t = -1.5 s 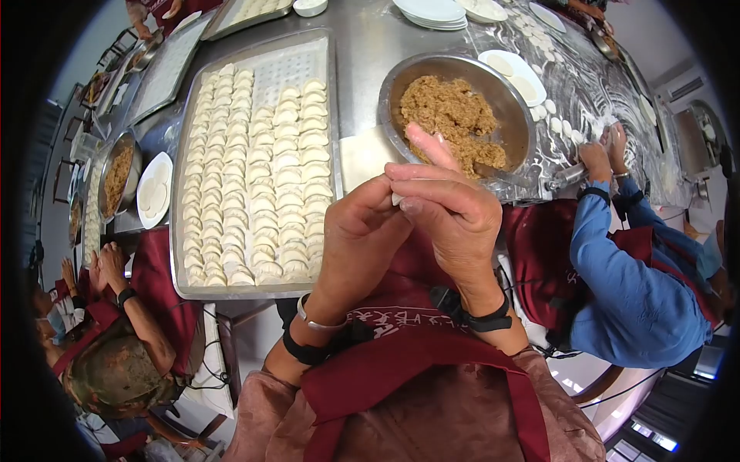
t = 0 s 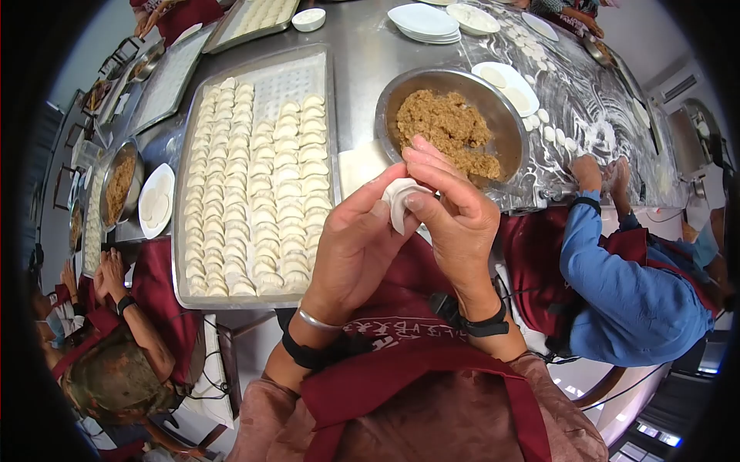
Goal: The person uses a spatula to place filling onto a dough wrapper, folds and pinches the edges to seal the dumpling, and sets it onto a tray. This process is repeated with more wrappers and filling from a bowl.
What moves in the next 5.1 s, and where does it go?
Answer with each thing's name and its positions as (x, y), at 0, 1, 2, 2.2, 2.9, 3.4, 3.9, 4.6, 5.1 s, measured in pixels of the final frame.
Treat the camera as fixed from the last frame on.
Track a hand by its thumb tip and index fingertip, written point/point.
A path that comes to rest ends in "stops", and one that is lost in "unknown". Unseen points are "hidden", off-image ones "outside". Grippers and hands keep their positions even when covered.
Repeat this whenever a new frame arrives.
white crescent dumpling: (402, 201) (393, 229) (398, 200) (399, 208) (401, 218) (396, 199) (381, 205) (258, 102) (268, 109)
left hand: (386, 202)/(404, 168) (357, 190)/(409, 192) (365, 190)/(403, 177) (367, 191)/(408, 184) (370, 191)/(414, 199) (355, 181)/(400, 175) (360, 183)/(388, 177) (259, 104)/(265, 93) (264, 112)/(270, 105)
right hand: (408, 194)/(409, 166) (400, 219)/(395, 211) (400, 192)/(397, 180) (398, 197)/(394, 185) (394, 203)/(390, 191) (385, 206)/(393, 164) (375, 198)/(386, 151) (432, 224)/(426, 210) (411, 232)/(406, 218)

